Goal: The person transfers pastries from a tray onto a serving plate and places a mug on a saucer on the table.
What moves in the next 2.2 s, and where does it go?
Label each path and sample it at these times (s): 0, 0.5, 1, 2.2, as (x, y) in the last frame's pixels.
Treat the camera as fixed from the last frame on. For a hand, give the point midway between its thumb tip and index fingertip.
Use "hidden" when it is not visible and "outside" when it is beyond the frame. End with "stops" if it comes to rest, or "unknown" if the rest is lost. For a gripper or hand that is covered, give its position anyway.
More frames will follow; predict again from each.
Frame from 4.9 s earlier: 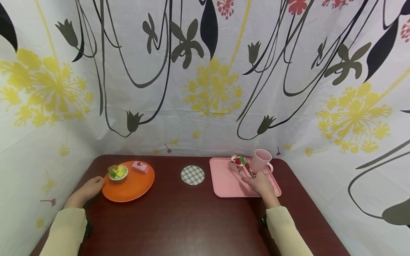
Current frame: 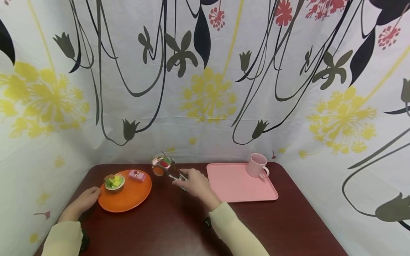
metal serving tongs: (181, 177) (161, 181) (149, 190) (142, 197)
strawberry-topped cupcake: (161, 164) (143, 171) (134, 180) (126, 191)
right hand: (178, 177) (161, 182) (151, 190) (146, 197)

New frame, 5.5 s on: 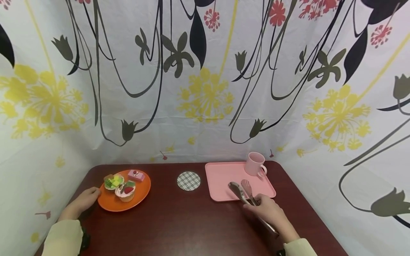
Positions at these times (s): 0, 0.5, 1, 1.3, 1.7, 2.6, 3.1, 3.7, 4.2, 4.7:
metal serving tongs: (253, 206) (263, 209) (266, 211) (267, 212) (267, 213) (261, 206) stops
right hand: (252, 205) (262, 209) (267, 211) (268, 212) (268, 212) (280, 188) (273, 166) (267, 164) (268, 162) (267, 166)

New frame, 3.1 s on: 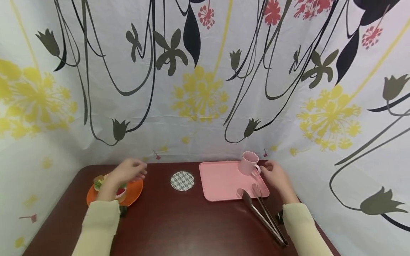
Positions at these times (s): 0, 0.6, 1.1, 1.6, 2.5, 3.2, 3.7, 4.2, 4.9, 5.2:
pink mug: (249, 163) (249, 163) (249, 163) (249, 163) (248, 164) (246, 164) (241, 160) (234, 157) (214, 158) (205, 160)
left hand: (149, 167) (171, 177) (174, 177) (171, 181) stops
right hand: (267, 166) (261, 163) (262, 162) (261, 165) (258, 168) (256, 168) (252, 164) (245, 162) (228, 162) (219, 164)

